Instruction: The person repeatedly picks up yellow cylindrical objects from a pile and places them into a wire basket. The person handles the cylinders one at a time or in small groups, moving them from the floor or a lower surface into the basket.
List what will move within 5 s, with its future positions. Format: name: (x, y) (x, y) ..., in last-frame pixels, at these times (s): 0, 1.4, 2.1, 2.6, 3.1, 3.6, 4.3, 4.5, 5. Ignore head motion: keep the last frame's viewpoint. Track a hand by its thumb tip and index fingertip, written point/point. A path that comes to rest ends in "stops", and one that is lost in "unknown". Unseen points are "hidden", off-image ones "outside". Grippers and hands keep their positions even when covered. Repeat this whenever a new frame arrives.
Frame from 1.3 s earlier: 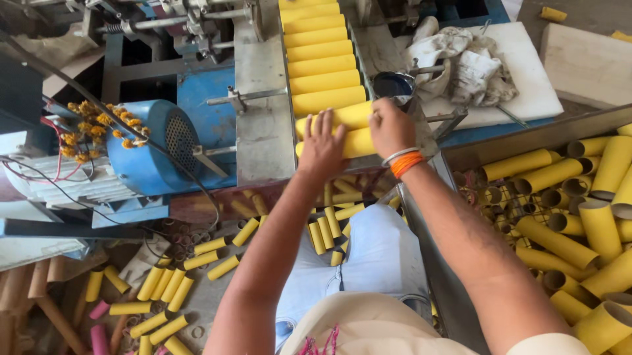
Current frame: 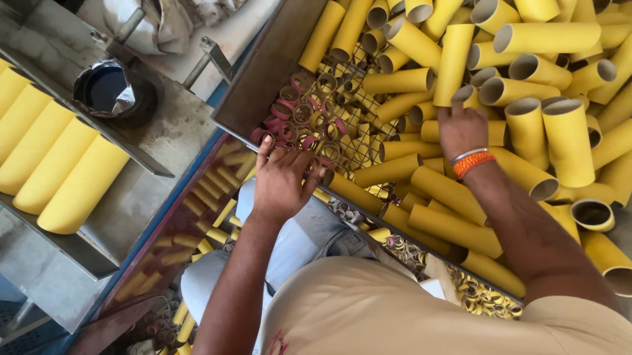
pair of yellow cardboard tubes: hidden (257, 75) (105, 197) (52, 180) stops
pair of yellow cardboard tubes: hidden hidden hidden hidden hidden hidden (90, 187) (90, 207) (57, 188)
left hand: (322, 170)/(312, 158) (258, 193)/(211, 165) (144, 224)/(92, 201) (310, 173)/(300, 145) (315, 158)/(306, 147) (308, 157)/(301, 146) (150, 200)/(93, 182) (139, 220)/(88, 202) (198, 192)/(164, 168)
right hand: (443, 120)/(440, 112) (301, 55)/(293, 27) (215, 108)/(215, 91) (405, 119)/(411, 99) (413, 63)/(410, 35) (415, 46)/(412, 38) (107, 136)/(84, 119) (98, 154)/(93, 147) (367, 142)/(368, 130)

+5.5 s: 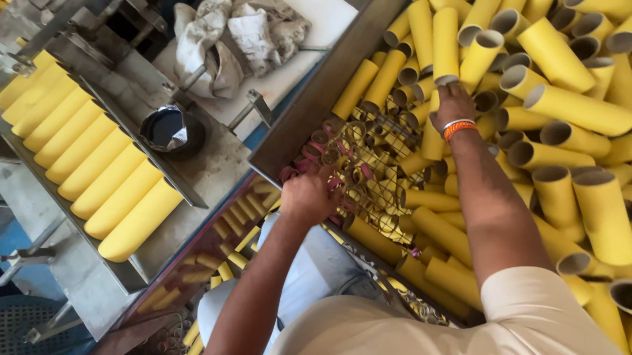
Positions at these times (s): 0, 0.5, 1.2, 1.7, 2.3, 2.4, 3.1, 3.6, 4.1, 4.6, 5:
pair of yellow cardboard tubes: hidden hidden (336, 133) (142, 220) (135, 241) (103, 218) stops
pair of yellow cardboard tubes: hidden hidden hidden hidden hidden hidden hidden hidden (256, 154) (144, 225) (143, 234)
left hand: (341, 189)/(333, 168) (346, 187)/(333, 175) (303, 215)/(272, 185) (182, 225)/(138, 206) (224, 227)/(190, 202) (264, 225)/(241, 196) (337, 220)/(324, 203) (341, 219)/(329, 197) (270, 248)/(203, 196) (183, 235)/(141, 214) (199, 239)/(155, 212)
right hand: (429, 114)/(438, 89) (478, 63)/(480, 41) (391, 100)/(392, 89) (153, 181)/(143, 170) (411, 159)/(415, 147) (418, 175)/(421, 164) (410, 204)/(401, 194) (390, 211)/(375, 208) (331, 107)/(325, 104) (186, 175)/(172, 174) (384, 159)/(379, 146)

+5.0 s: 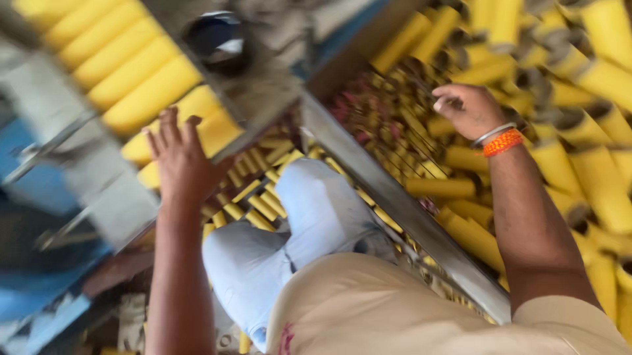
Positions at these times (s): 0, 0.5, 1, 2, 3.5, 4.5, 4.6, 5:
pair of yellow cardboard tubes: (186, 138) (152, 111) stops
pair of yellow cardboard tubes: hidden hidden hidden (229, 107) (128, 111) stops
yellow cardboard tube: hidden hidden hidden hidden hidden (313, 117) (268, 150) (188, 161)
yellow cardboard tube: hidden hidden hidden hidden hidden (355, 150) (306, 193) (179, 29)
left hand: (237, 158)/(199, 118) (389, 165)/(376, 136) (386, 159)/(372, 133) (251, 182)/(205, 169) (375, 169)/(361, 139) (330, 170)/(287, 99) (308, 172)/(264, 96) (216, 153)/(202, 115)
right hand: (433, 110)/(430, 96) (437, 172)/(437, 167) (433, 154)/(435, 153) (266, 59)/(258, 28) (372, 165)/(380, 147) (405, 81)/(397, 75) (370, 96)/(354, 88) outside

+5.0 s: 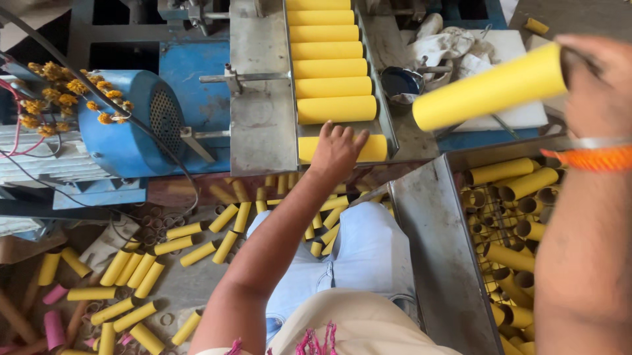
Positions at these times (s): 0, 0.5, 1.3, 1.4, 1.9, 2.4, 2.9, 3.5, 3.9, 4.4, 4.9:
yellow cardboard tube: (343, 149) (337, 104) stops
yellow cardboard tube: (491, 87) (413, 61) (424, 45) (418, 43) (329, 98) stops
pair of yellow cardboard tubes: hidden hidden hidden hidden hidden hidden hidden hidden hidden (515, 167) (327, 108)
left hand: (348, 157)/(365, 128) (363, 193)/(368, 157) (374, 217)/(380, 183) (375, 219)/(380, 185) (380, 243)/(391, 211) (432, 263)/(447, 243) (460, 266)/(468, 254) (461, 260)/(468, 248) (462, 260)/(468, 250) (427, 215)/(429, 166) (318, 133)/(324, 99)
right hand: (570, 61)/(563, 43) (453, 22)/(442, 12) (477, 11)/(467, 1) (472, 17)/(464, 4) (415, 93)/(411, 81) (490, 276)/(489, 271) (514, 282)/(537, 278) (516, 268)/(529, 269) (472, 270)/(470, 266) (560, 172)/(589, 147) (397, 125)/(394, 111)

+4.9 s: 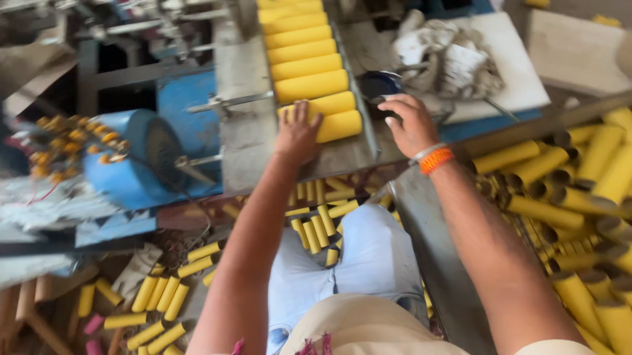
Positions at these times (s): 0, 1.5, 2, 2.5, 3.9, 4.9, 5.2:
pair of yellow cardboard tubes: (321, 117) (316, 89) (316, 89) (316, 89) hidden hidden hidden
pair of yellow cardboard tubes: hidden (542, 160) (329, 139) (315, 101) stops
pair of yellow cardboard tubes: hidden hidden hidden hidden (522, 208) (316, 133) (302, 110)
left hand: (318, 142)/(318, 110) (460, 214)/(457, 156) (327, 169)/(318, 130) (446, 220)/(455, 185) (444, 222)/(444, 182) (371, 169)/(369, 137) (467, 251)/(474, 219)
right hand: (391, 122)/(385, 109) (575, 172)/(575, 157) (399, 129)/(392, 120) (511, 273)/(513, 260) (574, 207)/(556, 195) (506, 232)/(507, 222) (467, 276)/(478, 268)

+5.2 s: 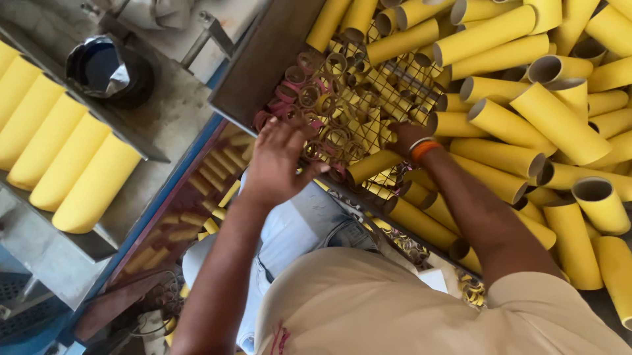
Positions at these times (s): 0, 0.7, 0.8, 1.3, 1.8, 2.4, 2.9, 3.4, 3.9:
pair of yellow cardboard tubes: hidden hidden hidden hidden (367, 77) (84, 169) (106, 163) (42, 164) (42, 164)
left hand: (325, 164)/(309, 130) (331, 165)/(317, 141) (331, 164)/(317, 140) (321, 178)/(310, 153) (247, 183)/(215, 148) (147, 179)/(51, 134) (142, 195)/(82, 149) (276, 180)/(258, 136) (269, 198)/(248, 165)
right hand: (384, 147)/(389, 131) (375, 158)/(366, 126) (404, 151)/(396, 131) (441, 105)/(442, 100) (371, 37)/(369, 32) (85, 116)/(88, 107) (399, 65)/(400, 58) (385, 137)/(376, 101) (390, 185)/(370, 169)

